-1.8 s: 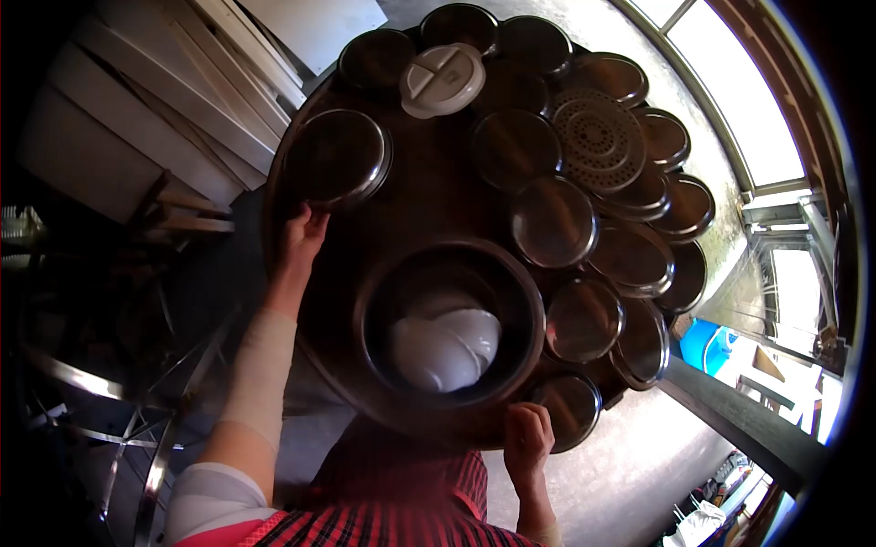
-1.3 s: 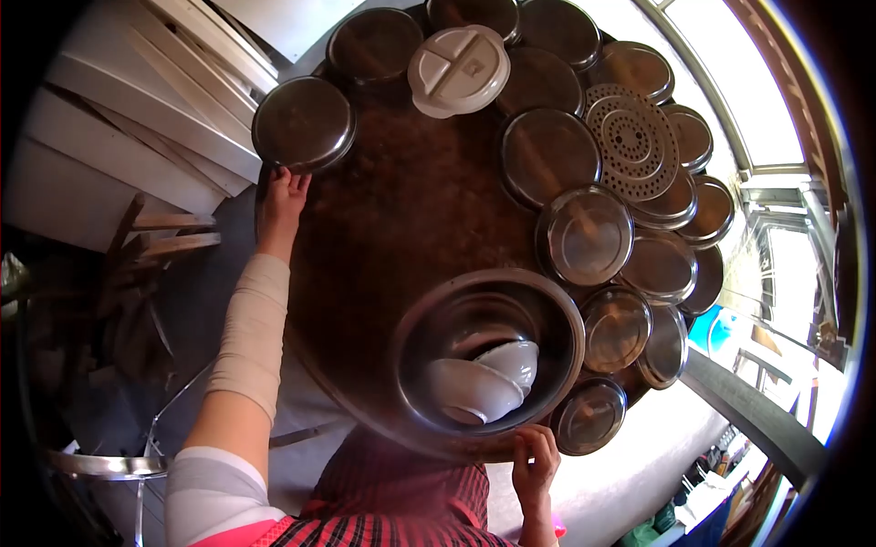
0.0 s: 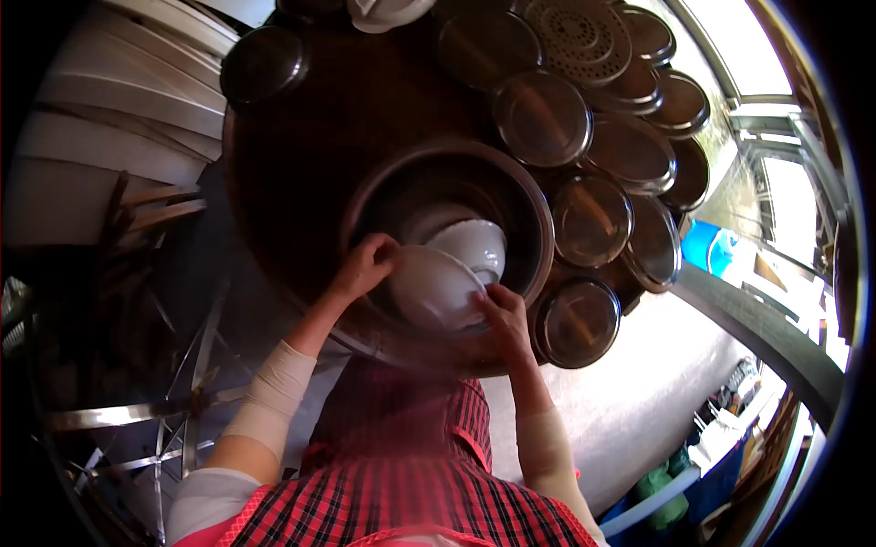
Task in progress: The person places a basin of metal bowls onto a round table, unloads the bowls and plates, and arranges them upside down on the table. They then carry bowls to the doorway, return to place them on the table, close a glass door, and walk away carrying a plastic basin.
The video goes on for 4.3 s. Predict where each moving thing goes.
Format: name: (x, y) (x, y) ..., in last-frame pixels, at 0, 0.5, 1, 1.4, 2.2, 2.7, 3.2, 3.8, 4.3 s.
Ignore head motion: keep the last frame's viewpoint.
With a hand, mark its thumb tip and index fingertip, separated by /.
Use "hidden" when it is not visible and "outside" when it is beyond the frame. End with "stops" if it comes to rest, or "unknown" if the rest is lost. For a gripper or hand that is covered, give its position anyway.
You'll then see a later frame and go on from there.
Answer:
white ceramic bowl: (437, 287) (380, 238) (236, 162) (237, 157) stops
white ceramic bowl: (474, 246) (470, 242) (445, 259) (454, 258) (454, 282) (296, 244) (271, 232) (280, 241) (275, 239)
left hand: (400, 259)/(397, 246) (301, 263)/(304, 237) (212, 192)/(208, 185) (211, 181)/(213, 173) (419, 279)/(425, 257) (235, 286)/(233, 265) (235, 255)/(235, 244) (244, 266)/(252, 260) (237, 256)/(249, 242)
right hand: (480, 295)/(481, 298) (474, 262)/(458, 259) (437, 289)/(433, 285) (450, 286)/(451, 277) (465, 272)/(478, 255) (469, 259)/(482, 228) (435, 305)/(433, 296) (409, 288)/(409, 278) (442, 277)/(442, 270)

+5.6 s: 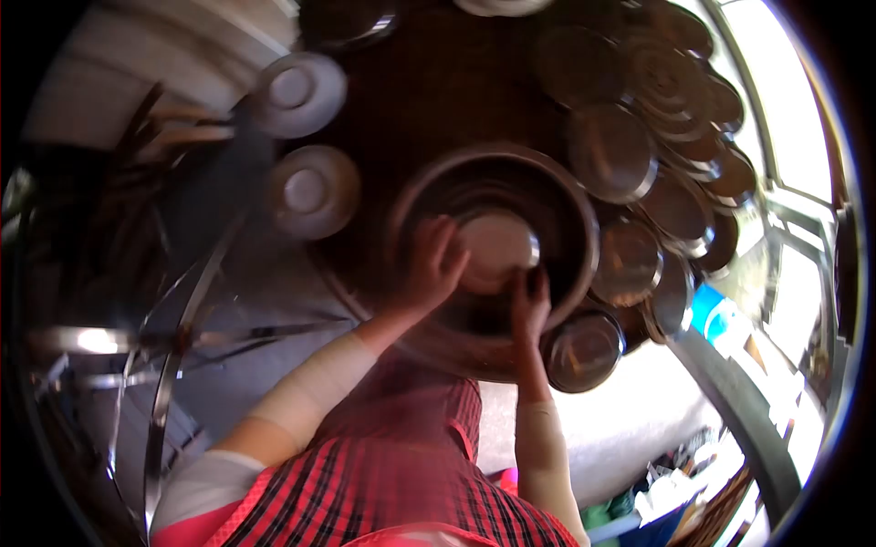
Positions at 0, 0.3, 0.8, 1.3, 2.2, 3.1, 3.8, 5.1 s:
steel mixing bowl: (493, 249) (487, 249) (488, 249) (502, 251) (517, 299) (592, 336) (614, 354) (654, 420)
left hand: (463, 252)/(451, 224) (454, 243)/(436, 221) (467, 245)/(452, 226) (441, 257)/(433, 245) (455, 279)/(468, 267) (554, 335)/(567, 328) (563, 354)/(578, 347) (573, 387)/(581, 383)
right hand: (517, 271)/(536, 264) (516, 266)/(533, 261) (517, 270)/(534, 261) (540, 277)/(556, 263) (566, 295)/(547, 289) (545, 361)/(592, 331) (564, 380)/(606, 356) (580, 432)/(589, 424)

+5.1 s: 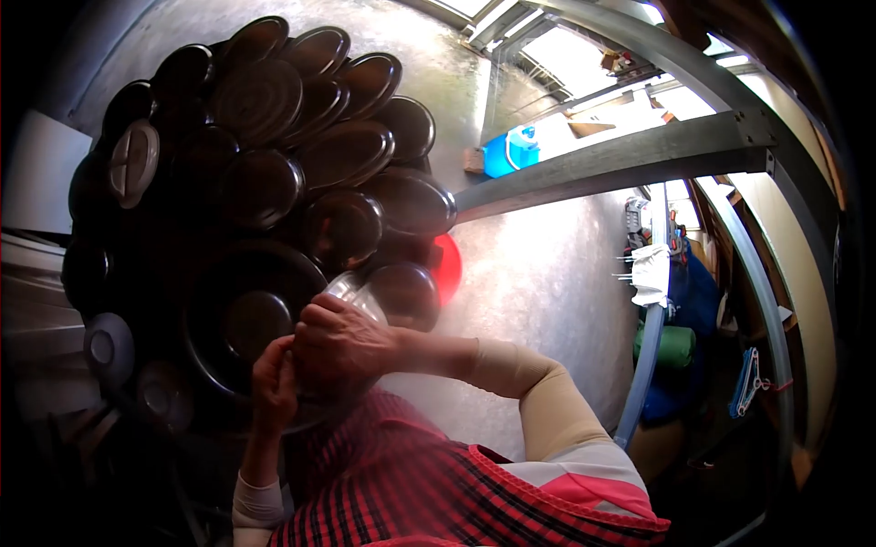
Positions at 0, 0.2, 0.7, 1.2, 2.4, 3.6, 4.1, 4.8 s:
steel mixing bowl: (350, 304) (281, 317) (220, 243) (165, 208) stops
steel mixing bowl: hidden hidden (142, 388) (118, 348) (106, 240) stops
left hand: (281, 351)/(294, 341) (232, 344)/(241, 332) (131, 441)/(127, 424) (128, 400)/(127, 385) (117, 280)/(115, 275) (140, 322)/(134, 313) (226, 343)/(218, 339) (223, 337)/(220, 340)
right hand: (316, 368)/(309, 359) (341, 393)/(336, 383) (287, 227)/(290, 213) (207, 183)/(201, 185) (214, 196)/(208, 195) (215, 252)/(219, 249) (290, 295)/(298, 293) (298, 295)/(301, 289)

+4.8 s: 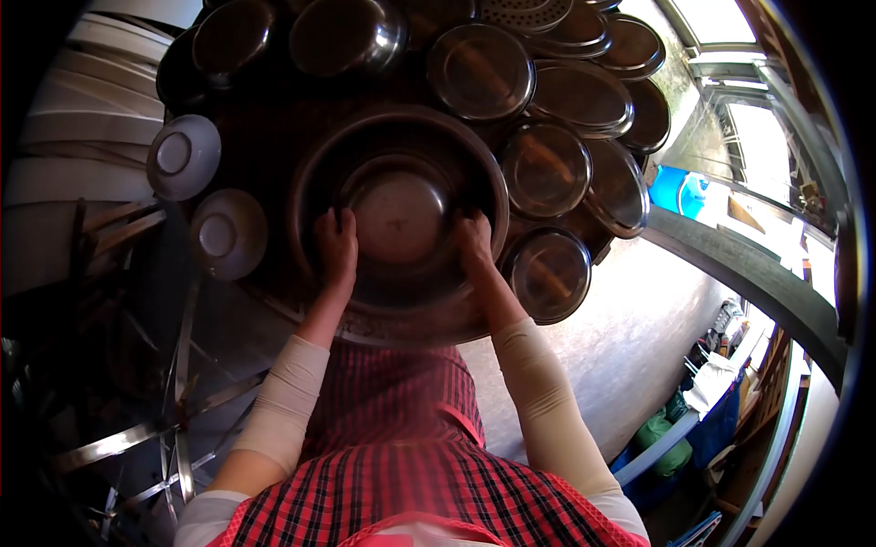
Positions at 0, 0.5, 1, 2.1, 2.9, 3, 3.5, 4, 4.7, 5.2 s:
steel bowl with a cross mark on its base: (401, 215) (399, 218) (398, 229) (440, 278) (363, 355) (355, 382) (485, 435) (642, 418) (734, 365) (776, 295)
large steel basin: (398, 213) (398, 213) (398, 213) (398, 213) (474, 314) (482, 326) (520, 378) (618, 398) (691, 365) (749, 313)
left hand: (345, 212)/(334, 210) (362, 228)/(341, 223) (357, 271)/(342, 257) (418, 323)/(425, 307) (364, 430)/(350, 408) (360, 459)/(348, 441) (446, 512)/(449, 493) (623, 463)/(629, 452) (737, 373)/(738, 374) (784, 290)/(784, 292)
right hand: (459, 212)/(462, 206) (426, 208)/(454, 203) (439, 219)/(463, 204) (466, 259)/(473, 234) (501, 309)/(498, 302) (509, 325)/(506, 319) (564, 418)/(561, 411) (623, 439)/(620, 436) (681, 402)/(680, 401) (744, 345)/(743, 342)

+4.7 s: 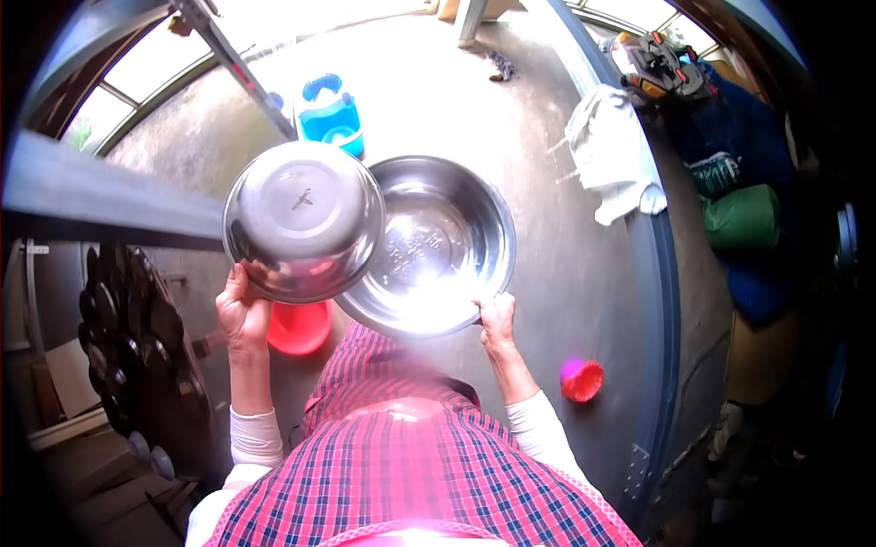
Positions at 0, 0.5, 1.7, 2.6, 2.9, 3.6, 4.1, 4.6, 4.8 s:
steel bowl with a cross mark on its base: (304, 220) (341, 22) outside outside outside outside (412, 23) (356, 80) (346, 100)
large steel basin: (424, 246) (428, 52) outside outside outside outside outside (319, 25) (319, 27)
left hand: (237, 268)/(240, 263) (280, 37)/(286, 32) outside outside outside outside (448, 11)/(444, 15) (396, 73)/(389, 80) (384, 103)/(377, 109)
right hand: (476, 300)/(477, 299) (475, 84)/(477, 84) outside outside outside outside outside (313, 11)/(315, 10) (315, 13)/(318, 14)

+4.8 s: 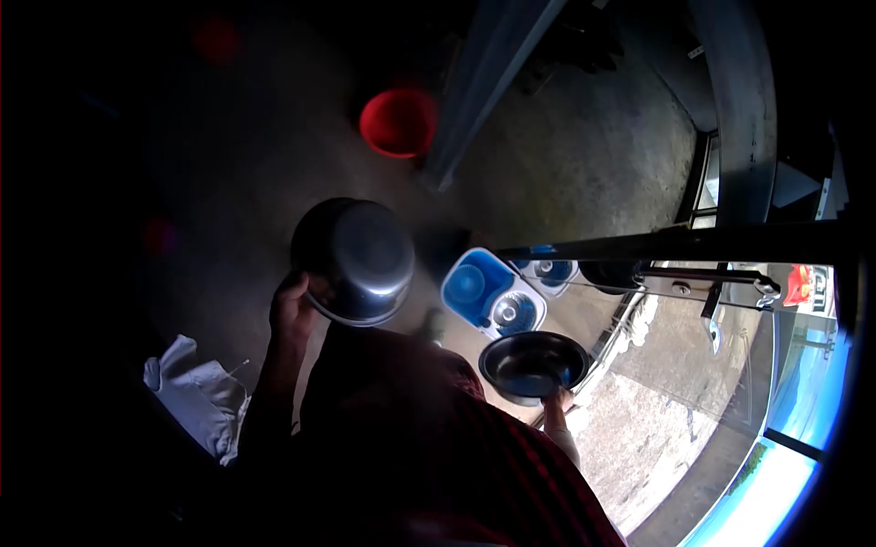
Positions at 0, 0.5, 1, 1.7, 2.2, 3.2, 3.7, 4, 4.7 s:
steel bowl with a cross mark on its base: (353, 261) (205, 154) (190, 82) (282, 20) (287, 41) (304, 25) outside outside outside
large steel basin: (534, 366) (484, 307) (392, 201) (394, 115) (395, 135) (380, 113) (391, 111) stops
left hand: (298, 277)/(305, 268) (168, 181)/(176, 179) (157, 103)/(161, 97) (255, 21)/(255, 19) (263, 31)/(264, 30) (280, 15)/(282, 13) outside outside outside
right hand: (554, 380)/(551, 383) (454, 306)/(466, 301) (386, 170)/(391, 168) (391, 91)/(392, 88) (384, 127)/(387, 127) (369, 104)/(382, 108) outside outside outside

